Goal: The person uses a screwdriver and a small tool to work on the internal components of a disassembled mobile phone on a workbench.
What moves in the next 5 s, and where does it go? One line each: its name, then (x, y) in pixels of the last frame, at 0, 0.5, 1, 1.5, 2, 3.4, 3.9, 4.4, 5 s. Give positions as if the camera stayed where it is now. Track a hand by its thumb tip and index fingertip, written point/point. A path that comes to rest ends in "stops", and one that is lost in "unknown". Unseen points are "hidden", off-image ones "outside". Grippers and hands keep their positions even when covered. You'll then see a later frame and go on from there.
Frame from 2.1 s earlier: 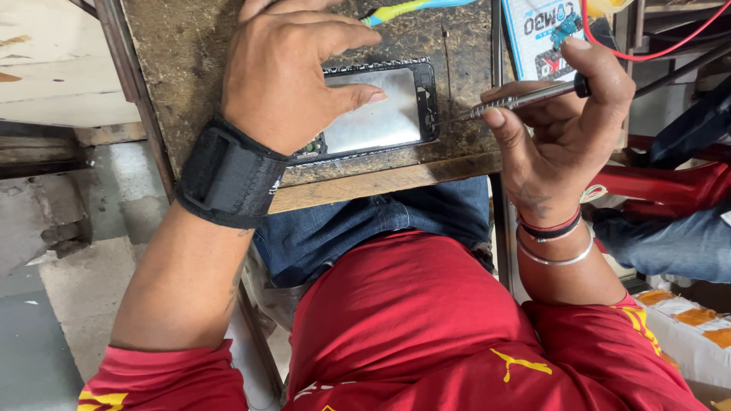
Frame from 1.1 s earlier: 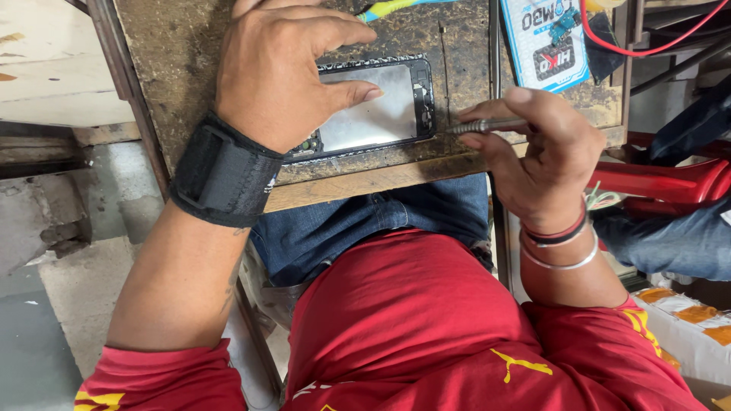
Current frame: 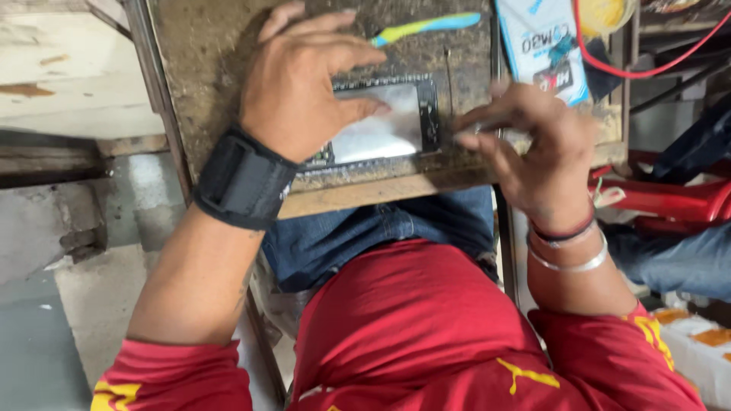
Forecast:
silver precision screwdriver with black cap: (482, 129) (480, 134) (476, 131) (517, 37) outside outside outside outside outside
left hand: (376, 112)/(372, 62) (379, 117)/(374, 65) (384, 120)/(376, 68) (379, 120)/(370, 72) (370, 74)/(357, 58) (361, 53)/(339, 23) (352, 51)/(340, 38) (351, 49)/(339, 37) (330, 35)/outside
right hand: (461, 137)/(492, 89) (467, 140)/(503, 95) (452, 144)/(485, 97) (460, 68)/outside outside outside outside (389, 4)/outside (407, 14)/outside

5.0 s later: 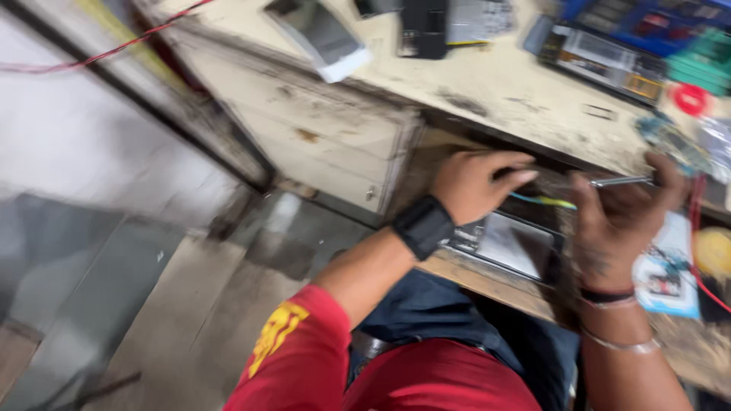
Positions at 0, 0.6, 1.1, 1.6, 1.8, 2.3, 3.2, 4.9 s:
silver precision screwdriver with black cap: (608, 182) (569, 174) (539, 168) (560, 189) (557, 188) (542, 191) (538, 184) hidden
left hand: (532, 175)/(527, 157) (519, 189)/(510, 177) (469, 163)/(474, 153) (515, 168)/(513, 166) (520, 167)/(516, 169) (520, 168)/(522, 160) (516, 164)/(526, 160) (514, 165)/(521, 158)
right hand: (578, 185)/(642, 162) (409, 139)/(447, 103) (526, 188)/(571, 151) (536, 198)/(591, 167) (532, 194)/(584, 167) (525, 197)/(559, 167) (519, 197)/(537, 168) (527, 95)/(534, 85)

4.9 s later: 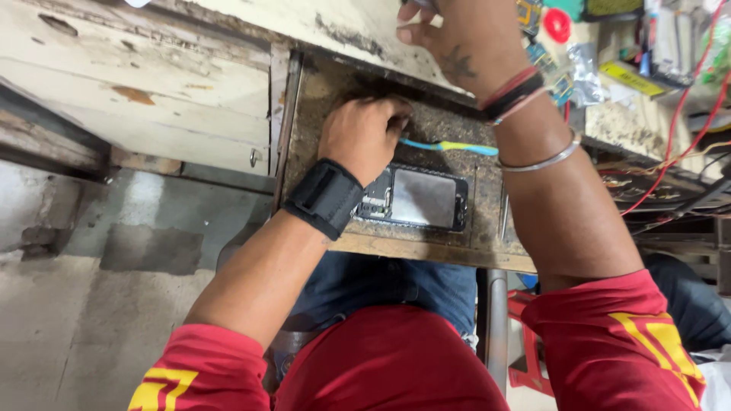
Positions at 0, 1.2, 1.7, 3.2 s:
silver precision screwdriver with black cap: hidden (486, 109) (474, 134) (492, 137)
left hand: (399, 122)/(406, 111) (428, 133)/(423, 114) (443, 145)/(435, 135) (444, 135)/(442, 126)
right hand: (401, 31)/(408, 16) (458, 109)/(468, 106) (451, 133)/(456, 131) (455, 135)/(457, 127)

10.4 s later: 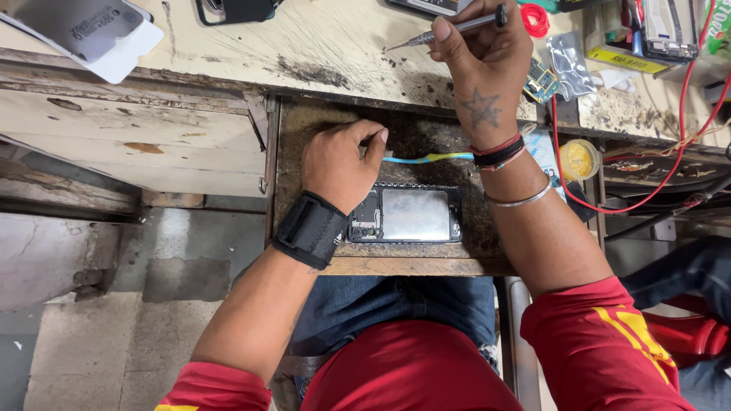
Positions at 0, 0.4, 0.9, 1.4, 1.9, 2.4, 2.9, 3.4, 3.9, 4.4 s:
silver precision screwdriver with black cap: (450, 30) (451, 32) (473, 65) (461, 122) (461, 125) (462, 126) (484, 122) (453, 168) (428, 180) (426, 181)
left hand: (385, 134)/(382, 132) (386, 134)/(382, 132) (393, 133)/(381, 122) (406, 146)/(396, 129) (404, 142)/(397, 135) (410, 144)/(402, 135) (407, 155)/(397, 123) (400, 148)/(387, 133) stops
right hand: (439, 25)/(460, 22) (443, 27)/(462, 25) (469, 58)/(488, 52) (456, 118)/(476, 108) (453, 121)/(475, 112) (452, 126)/(472, 114) (475, 124)/(519, 99) (439, 180)/(484, 138) (411, 191)/(448, 150) (407, 192)/(444, 151)

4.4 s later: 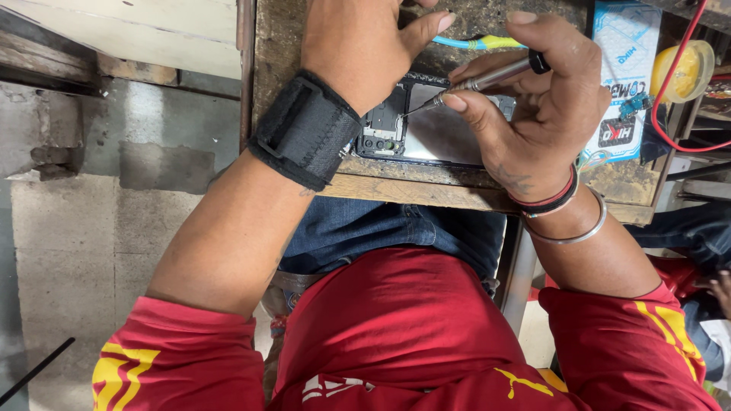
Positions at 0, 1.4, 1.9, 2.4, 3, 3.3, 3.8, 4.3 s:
silver precision screwdriver with black cap: (480, 83) (439, 96) (437, 105) (443, 85) outside outside outside outside
right hand: (445, 97)/(524, 32) (420, 105)/(457, 44) (420, 108)/(450, 58) (418, 108)/(443, 46) outside outside outside outside

